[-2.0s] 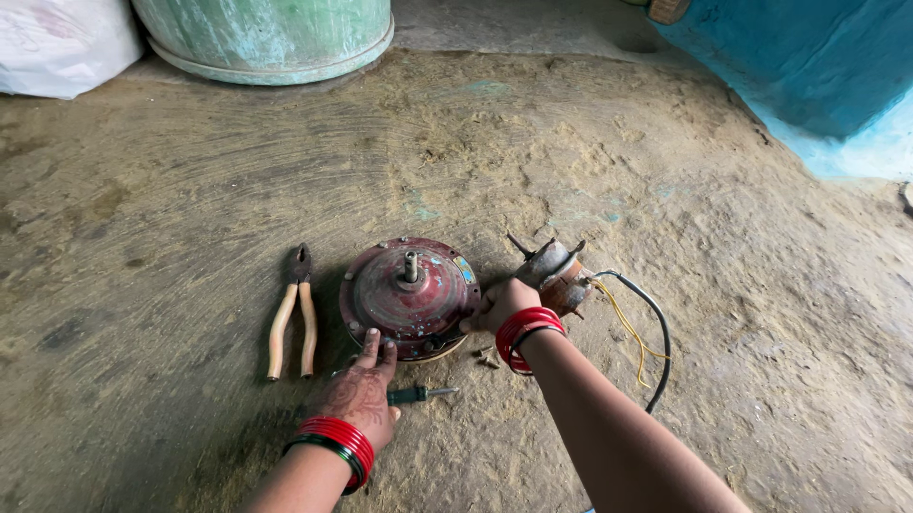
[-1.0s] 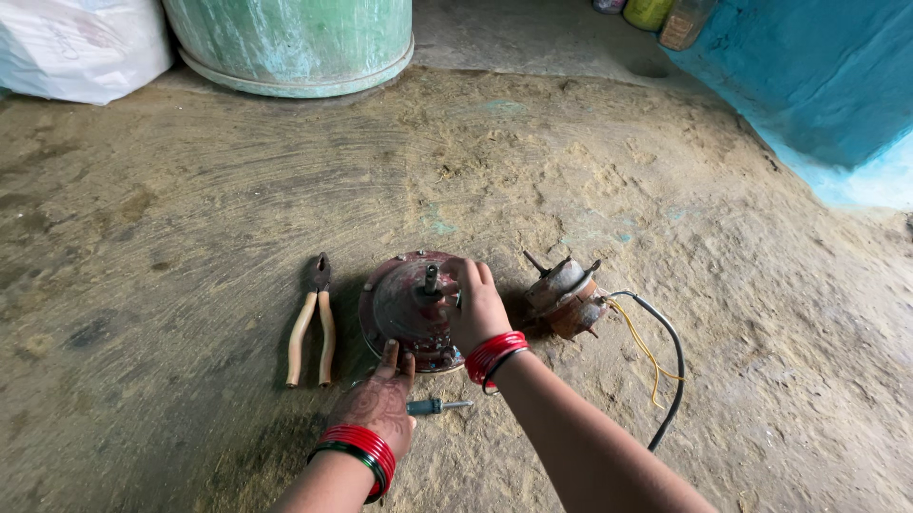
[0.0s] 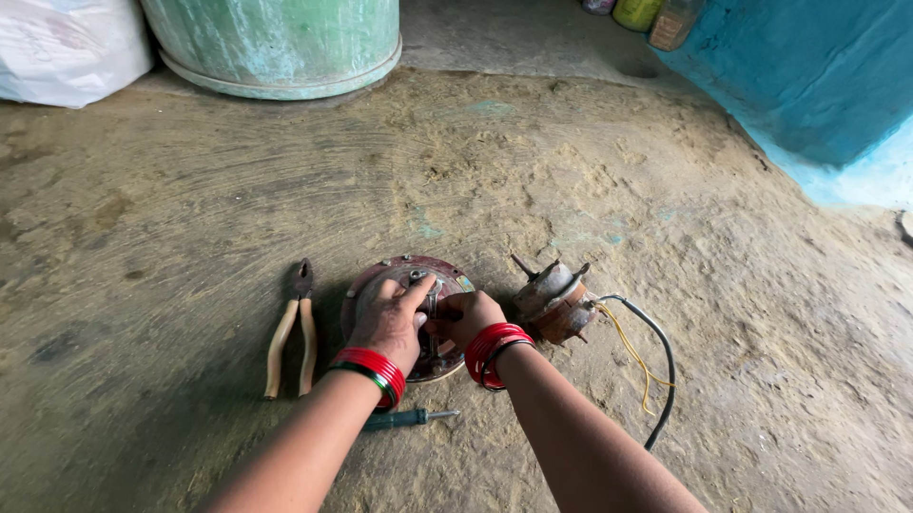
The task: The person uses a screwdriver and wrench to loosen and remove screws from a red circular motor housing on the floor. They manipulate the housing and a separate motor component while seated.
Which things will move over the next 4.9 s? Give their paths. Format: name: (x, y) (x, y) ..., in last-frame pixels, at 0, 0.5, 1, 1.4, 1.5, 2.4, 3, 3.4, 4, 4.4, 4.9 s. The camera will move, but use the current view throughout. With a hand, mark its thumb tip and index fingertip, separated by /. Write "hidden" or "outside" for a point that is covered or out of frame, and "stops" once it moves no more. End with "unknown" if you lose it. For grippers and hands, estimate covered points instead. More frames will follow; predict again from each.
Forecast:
small silver open-ended wrench: (432, 319) (432, 331) (396, 349) (411, 369) (409, 373) (437, 388) (464, 379) (467, 368) (468, 337) (376, 351) (381, 358)
left hand: (418, 314)/(431, 279) (441, 292)/(424, 279) (392, 323)/(374, 350) (386, 360)/(372, 389) (388, 368)/(376, 403) (428, 412)/(406, 431) (419, 402)/(405, 416) (414, 383)/(406, 373) (424, 357)/(422, 376) (384, 343)/(399, 357) (387, 352)/(401, 364)
right hand: (428, 329)/(431, 318) (428, 333)/(424, 325) (406, 357)/(401, 344) (473, 344)/(477, 341) (467, 367)/(465, 373) (435, 403)/(425, 424) (476, 385)/(481, 401) (480, 375)/(485, 380) (473, 361)/(464, 362) (427, 384)/(435, 361) (430, 378)/(423, 359)

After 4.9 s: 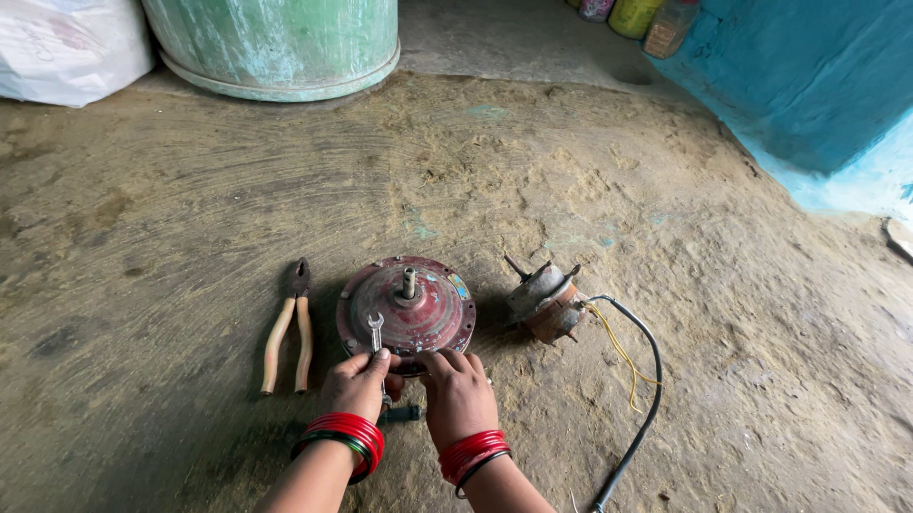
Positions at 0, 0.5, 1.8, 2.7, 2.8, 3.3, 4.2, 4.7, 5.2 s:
small silver open-ended wrench: (379, 356) (378, 361) (380, 363) (378, 365) (379, 365) (383, 360) (398, 351) (447, 342) (459, 337)
small dark metal screw: hidden hidden (481, 313) (492, 323) (494, 326) hidden hidden hidden hidden
left hand: (385, 350)/(399, 363) (383, 352)/(396, 367) (385, 357)/(396, 370) (386, 359)/(397, 372) (386, 359)/(397, 372) (387, 353)/(400, 366) (412, 356)/(407, 365) (337, 307)/(344, 322) (365, 323)/(355, 329)
right hand: (428, 377)/(421, 358) (460, 374)/(461, 370) (497, 322)/(502, 282) (512, 317)/(499, 318) (510, 321)/(500, 327) (502, 370)/(497, 357) (411, 376)/(415, 371) (454, 357)/(447, 366) (466, 353)/(458, 348)

